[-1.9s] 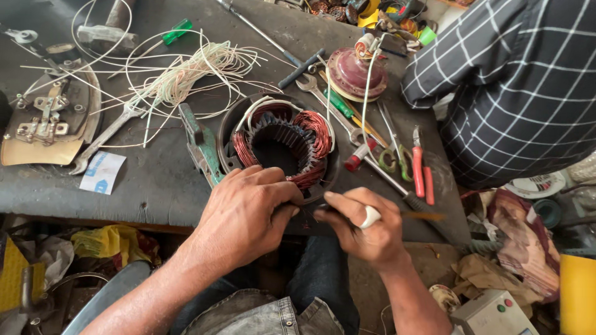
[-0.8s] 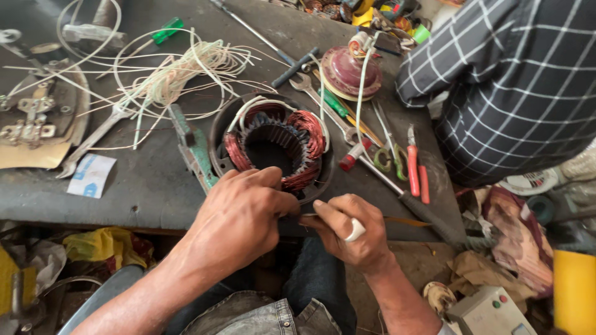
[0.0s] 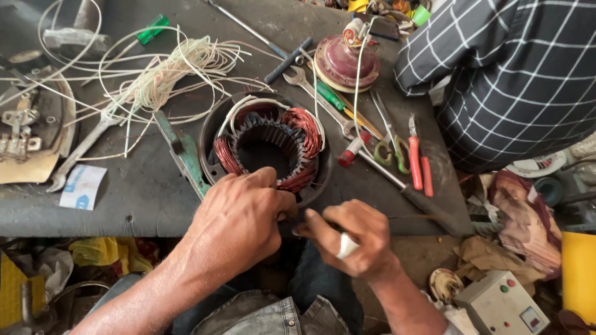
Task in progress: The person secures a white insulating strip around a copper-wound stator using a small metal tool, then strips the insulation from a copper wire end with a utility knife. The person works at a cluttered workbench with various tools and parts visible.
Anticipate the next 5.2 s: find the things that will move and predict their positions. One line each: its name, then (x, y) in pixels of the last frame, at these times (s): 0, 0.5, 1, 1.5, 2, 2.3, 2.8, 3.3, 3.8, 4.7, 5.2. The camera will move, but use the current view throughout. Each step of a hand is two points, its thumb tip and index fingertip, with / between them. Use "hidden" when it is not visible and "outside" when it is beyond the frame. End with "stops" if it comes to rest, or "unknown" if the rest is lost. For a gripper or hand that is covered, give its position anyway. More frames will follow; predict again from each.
flat metal scraping blade with orange end: (400, 217) (404, 218) (344, 258) (292, 293) (328, 302) (305, 285) (309, 291) hidden hidden (406, 225) (405, 206)
left hand: (270, 219)/(286, 215) (263, 218)/(282, 210) (282, 219)/(282, 210) (287, 213)/(275, 204) (288, 213)/(276, 206) (288, 213)/(280, 204) (287, 210)/(281, 202) (285, 209)/(278, 205) (281, 211)/(279, 207) (271, 214)/(277, 210) (273, 216)/(276, 211)
right hand: (305, 221)/(308, 215) (307, 220)/(305, 212) (347, 273)/(347, 247) (301, 232)/(294, 211) (333, 245)/(327, 215) (303, 226)/(298, 208) (294, 231)/(297, 207) (293, 234)/(298, 211) (298, 242)/(301, 217) (311, 244)/(318, 220) (306, 239)/(300, 221)

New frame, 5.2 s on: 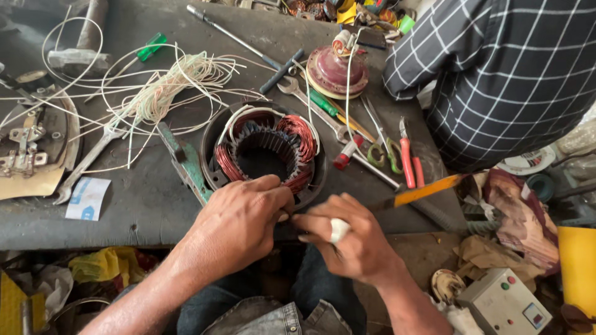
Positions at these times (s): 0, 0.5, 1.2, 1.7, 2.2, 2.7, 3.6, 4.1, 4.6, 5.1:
flat metal scraping blade with orange end: (399, 200) (405, 197) hidden hidden (400, 202) (405, 211) (290, 298) (300, 292) (303, 286) (388, 239)
left hand: (275, 216)/(277, 211) (270, 218)/(279, 212) (275, 216)/(281, 209) (267, 222)/(281, 218) (270, 223)/(288, 215) (272, 221)/(282, 218) (286, 220)/(273, 213) (284, 216)/(280, 207) (284, 215)/(284, 209) (269, 221)/(288, 214)
right hand: (307, 238)/(301, 219) (326, 250)/(318, 241) (363, 234)/(362, 212) (310, 240)/(319, 220) (300, 236)/(301, 224) (307, 237)/(310, 228) (309, 234)/(296, 222) (306, 231)/(298, 218) (298, 236)/(298, 214) (309, 244)/(318, 218)

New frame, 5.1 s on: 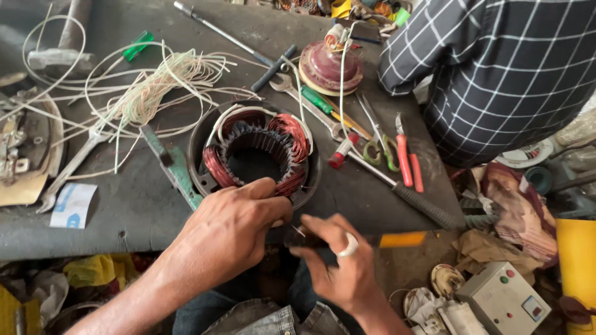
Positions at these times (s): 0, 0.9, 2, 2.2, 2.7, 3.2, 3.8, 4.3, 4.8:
flat metal scraping blade with orange end: (384, 240) (451, 211) hidden hidden hidden (421, 216) (399, 272) (386, 305) (432, 244)
left hand: (260, 226)/(280, 218) (262, 223)/(274, 219) (267, 219)/(272, 216) (263, 218)/(270, 214) (267, 219)/(273, 219) (264, 220)/(275, 221) (272, 211)/(276, 204) (239, 193)/(236, 189) (253, 204)/(258, 200)
right hand: (303, 247)/(311, 220) (337, 249)/(321, 237) (320, 244)/(329, 222) (294, 225)/(310, 204) (306, 229)/(317, 215) (312, 219)/(306, 224) (352, 248)/(366, 229) (308, 272)/(320, 252) (316, 272)/(308, 242)

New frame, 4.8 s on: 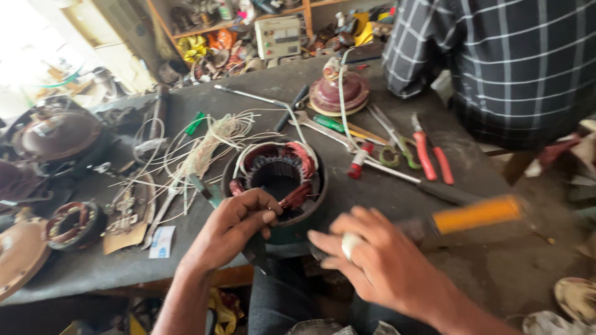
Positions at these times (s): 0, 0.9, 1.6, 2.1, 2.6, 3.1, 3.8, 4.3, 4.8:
flat metal scraping blade with orange end: (436, 223) (374, 208) (330, 300) (375, 193) (384, 190) (377, 183) (378, 241) (379, 280) hidden
left hand: (272, 216)/(278, 212) (275, 225)/(282, 219) (280, 228)/(286, 223) (275, 231)/(288, 226) (281, 233)/(291, 228) (278, 232)/(289, 227) (273, 231)/(285, 226) (277, 205)/(283, 190) (310, 195)/(320, 165)
right hand: (330, 265)/(314, 238) (302, 245)/(294, 225) (322, 243)/(319, 228) (311, 243)/(301, 226) (315, 259)/(306, 240) (322, 250)/(311, 233) (317, 243)/(325, 228) (332, 201)/(340, 180) (329, 184)/(337, 172)

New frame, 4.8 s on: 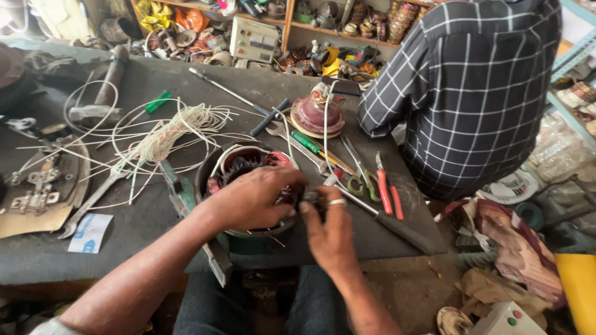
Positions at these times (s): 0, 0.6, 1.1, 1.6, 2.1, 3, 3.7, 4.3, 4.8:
flat metal scraping blade with orange end: hidden hidden hidden (373, 185) (381, 179) (301, 296) (303, 288) (313, 307) (349, 259)
left hand: (290, 211)/(305, 184) (304, 204)/(313, 193) (295, 208)/(298, 202) (297, 207)/(300, 202) (298, 209)/(300, 204) (296, 210)/(292, 202) stops
right hand: (307, 204)/(315, 193) (311, 204)/(318, 188) (341, 213)/(327, 204) (311, 217)/(314, 206) (321, 214)/(321, 201) (315, 227)/(305, 216) (315, 224)/(313, 214) (308, 223)/(306, 210) (303, 228)/(309, 209)

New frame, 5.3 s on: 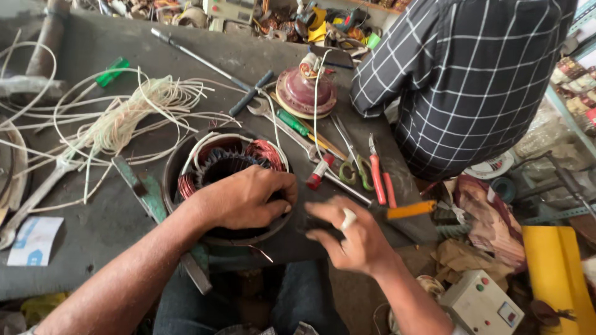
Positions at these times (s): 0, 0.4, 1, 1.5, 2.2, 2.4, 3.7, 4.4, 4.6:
flat metal scraping blade with orange end: (389, 214) (401, 204) (426, 184) (373, 230) (314, 281) (299, 294) (392, 200) (405, 188) hidden
right hand: (317, 234)/(315, 211) (326, 240)/(321, 227) (339, 232)/(327, 216) (352, 234)/(354, 217) (314, 222)/(325, 201) (295, 221)/(307, 203) (305, 221)/(310, 209) (323, 237)/(327, 218) (352, 239)/(350, 219)

